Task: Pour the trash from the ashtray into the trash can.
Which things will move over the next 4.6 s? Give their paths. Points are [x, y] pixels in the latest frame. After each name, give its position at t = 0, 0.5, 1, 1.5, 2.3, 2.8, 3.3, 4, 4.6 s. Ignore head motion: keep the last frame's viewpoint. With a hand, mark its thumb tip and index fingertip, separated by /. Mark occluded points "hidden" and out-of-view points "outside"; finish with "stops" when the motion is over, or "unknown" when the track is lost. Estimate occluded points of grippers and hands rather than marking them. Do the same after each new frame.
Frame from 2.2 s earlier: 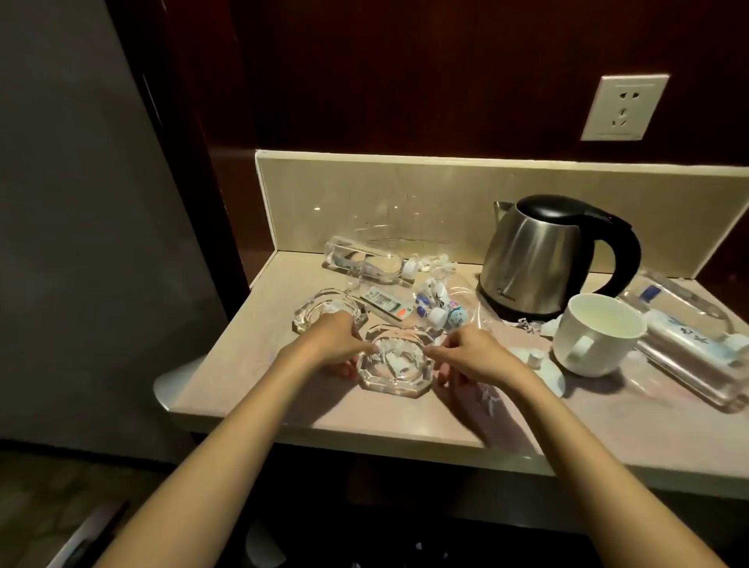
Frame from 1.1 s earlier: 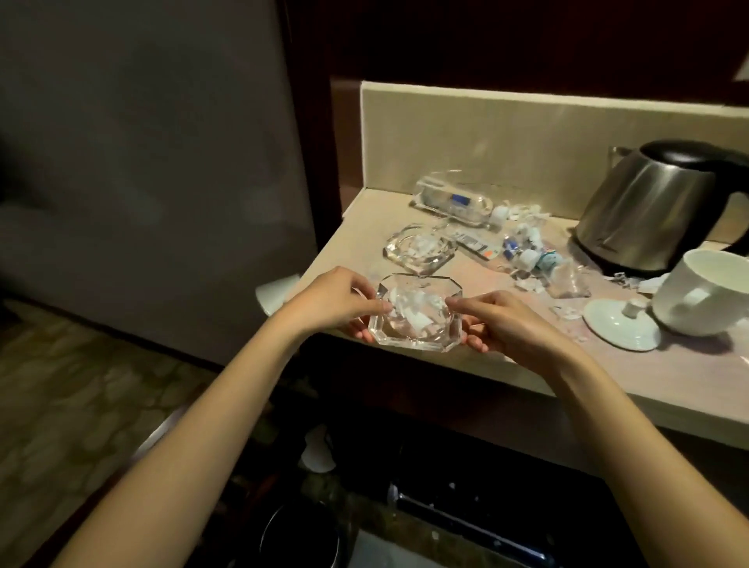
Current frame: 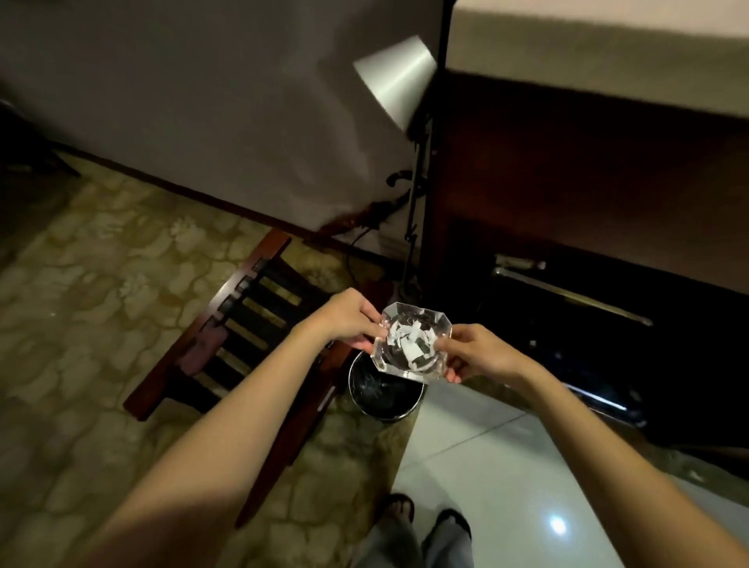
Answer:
square glass ashtray: [411, 342] [401, 363] [390, 367] [400, 361] [511, 229] outside outside outside outside
left hand: [383, 336]/[381, 329] [384, 362]/[381, 355] [367, 366]/[372, 361] [382, 354]/[380, 346] [465, 201]/[462, 200] outside outside outside outside
right hand: [434, 344]/[434, 351] [414, 364]/[417, 362] [406, 379]/[406, 369] [416, 361]/[416, 364] [584, 208]/[603, 249] outside outside outside outside

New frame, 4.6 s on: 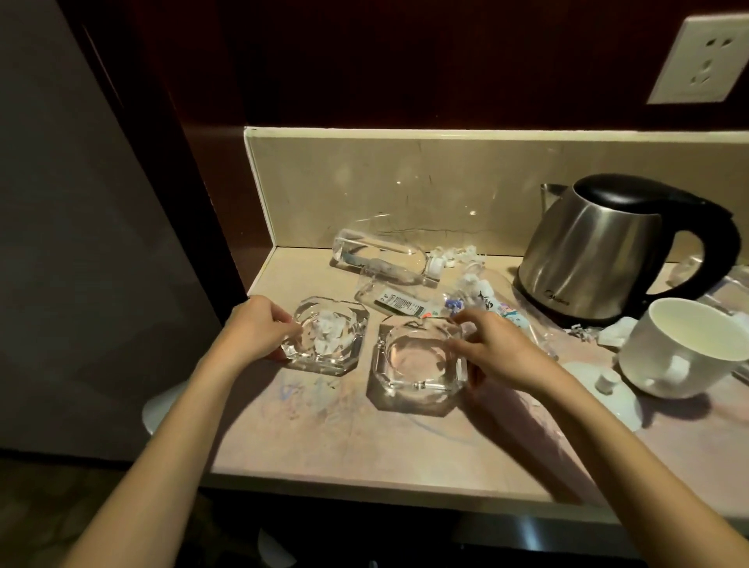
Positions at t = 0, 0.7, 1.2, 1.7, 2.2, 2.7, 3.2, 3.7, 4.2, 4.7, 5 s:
square glass ashtray: [419, 362] [355, 340] [352, 340] [356, 339] [358, 342] stops
square glass ashtray: [324, 335] [264, 369] [274, 363] [282, 352] [287, 347] [311, 344] [336, 417] outside outside outside outside
left hand: [298, 331]/[299, 341] [233, 365]/[236, 367] [245, 354]/[242, 351] [253, 345]/[250, 343] [263, 340]/[259, 339] [281, 342]/[273, 337] [287, 406]/[290, 409] outside outside outside outside
right hand: [440, 338]/[445, 317] [368, 324]/[368, 303] [372, 362]/[365, 355] [405, 337]/[402, 342] [383, 337]/[394, 332] [373, 306]/[383, 329] [360, 422]/[365, 448] outside outside outside outside

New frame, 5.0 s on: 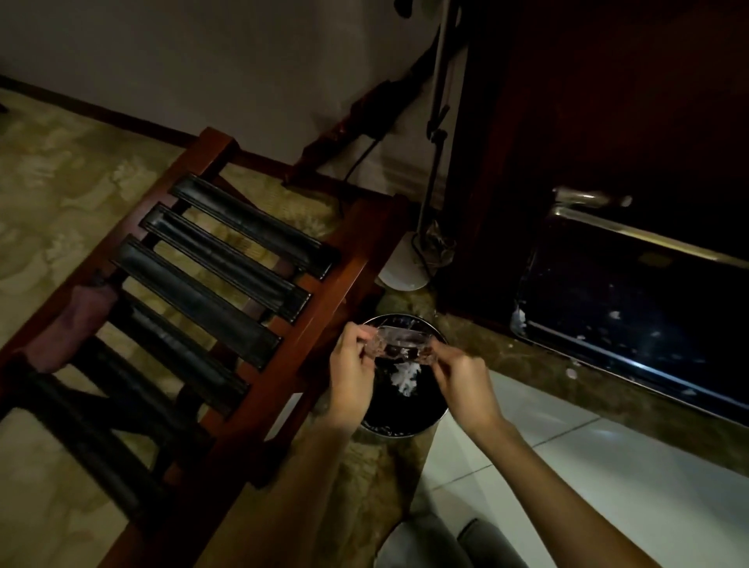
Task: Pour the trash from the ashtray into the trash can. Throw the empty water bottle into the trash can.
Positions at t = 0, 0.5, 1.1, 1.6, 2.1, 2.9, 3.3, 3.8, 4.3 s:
square glass ashtray: [400, 345] [420, 346] hidden hidden hidden hidden hidden hidden hidden
left hand: [365, 355]/[371, 342] [390, 343]/[383, 325] unknown
right hand: [433, 363]/[422, 340] [459, 345]/[447, 345] unknown

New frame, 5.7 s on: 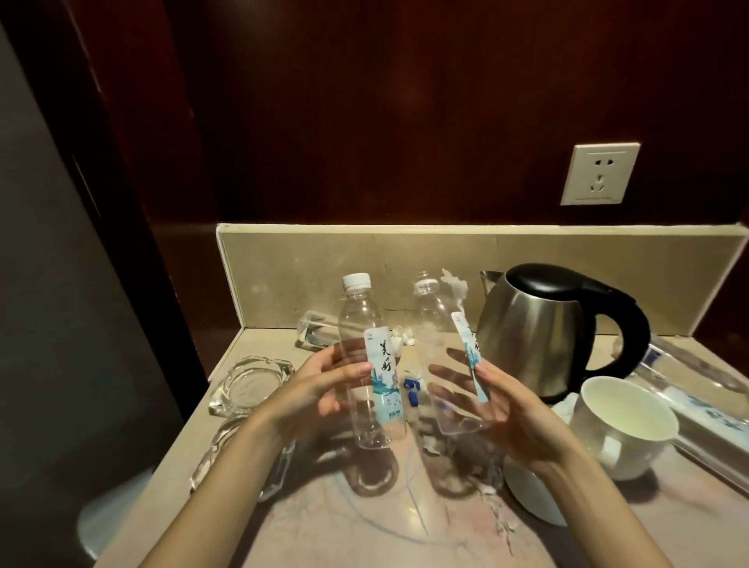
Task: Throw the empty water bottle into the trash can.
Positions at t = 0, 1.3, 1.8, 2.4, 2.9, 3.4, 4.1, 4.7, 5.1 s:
empty capped bottle with teal label: [371, 364] outside outside outside hidden hidden hidden hidden hidden
empty uncapped bottle with teal label: [449, 356] [374, 504] outside outside hidden hidden hidden hidden hidden
full water bottle with floral label: [321, 330] [321, 330] [321, 330] [321, 330] [321, 330] [321, 330] [321, 330] [321, 330] [356, 340]
left hand: [372, 374]/[374, 351] outside/[281, 508] outside outside outside outside outside/[242, 537] [323, 423]/[337, 389] [339, 355]/[362, 313]
right hand: [468, 370]/[437, 354] outside/[367, 519] outside outside outside outside outside [410, 463]/[408, 435] [422, 415]/[425, 397]

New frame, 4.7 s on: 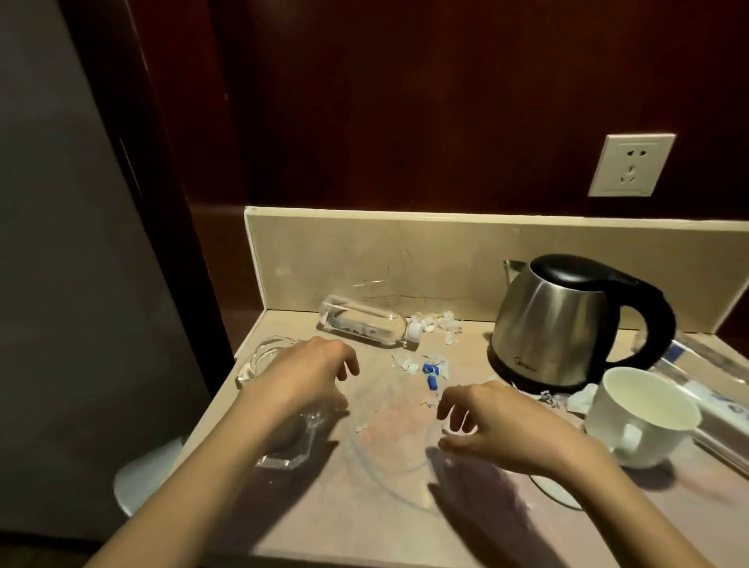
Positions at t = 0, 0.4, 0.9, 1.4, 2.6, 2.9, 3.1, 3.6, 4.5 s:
full water bottle with floral label: [366, 322] [377, 325] [385, 331] [435, 325] [687, 396] [684, 400] [685, 400] [696, 389] [484, 360]
nearly empty bottle with white cap: [716, 422] [716, 422] [716, 422] [716, 422] [729, 425] [699, 407] [737, 401] outside [540, 333]
left hand: [348, 400]/[361, 369] [361, 338]/[384, 298] [370, 336]/[391, 303] [459, 348]/[451, 314] outside/[691, 371] [748, 427]/[685, 375] outside/[681, 370] outside/[693, 363] [512, 378]/[487, 337]
right hand: [433, 440]/[430, 414] [445, 396]/[447, 380] [464, 389]/[469, 376] [458, 384]/[466, 357] [723, 421]/[742, 405] [719, 430]/[738, 407] [728, 423]/[747, 408] outside [558, 369]/[528, 337]

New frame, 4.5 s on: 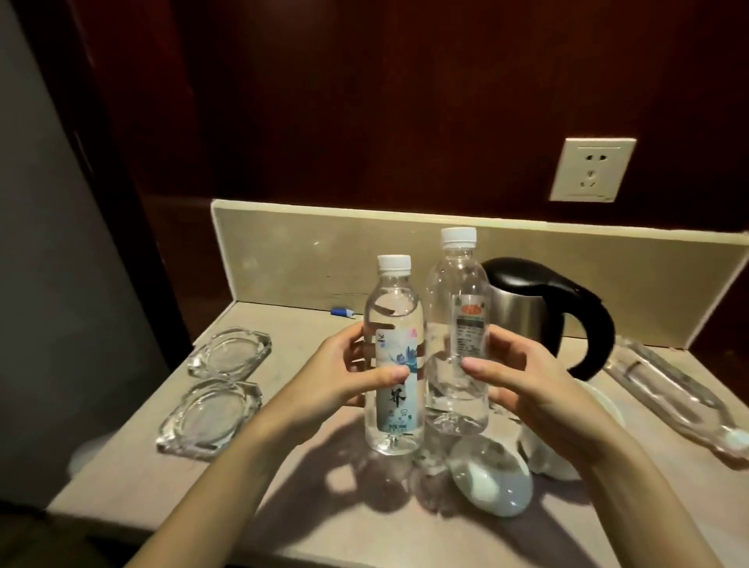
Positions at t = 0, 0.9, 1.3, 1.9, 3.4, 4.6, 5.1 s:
full water bottle with floral label: [394, 357] [310, 300] [306, 303] [298, 300] stops
nearly empty bottle with white cap: [458, 334] [392, 329] [366, 327] [312, 364] outside hidden hidden
left hand: [411, 376]/[403, 336] [319, 312]/[309, 284] [311, 326]/[303, 288] [291, 402]/[298, 354] outside outside outside
right hand: [460, 370]/[444, 337] [384, 352]/[386, 327] [351, 350]/[360, 324] [283, 386]/[309, 353] outside outside outside

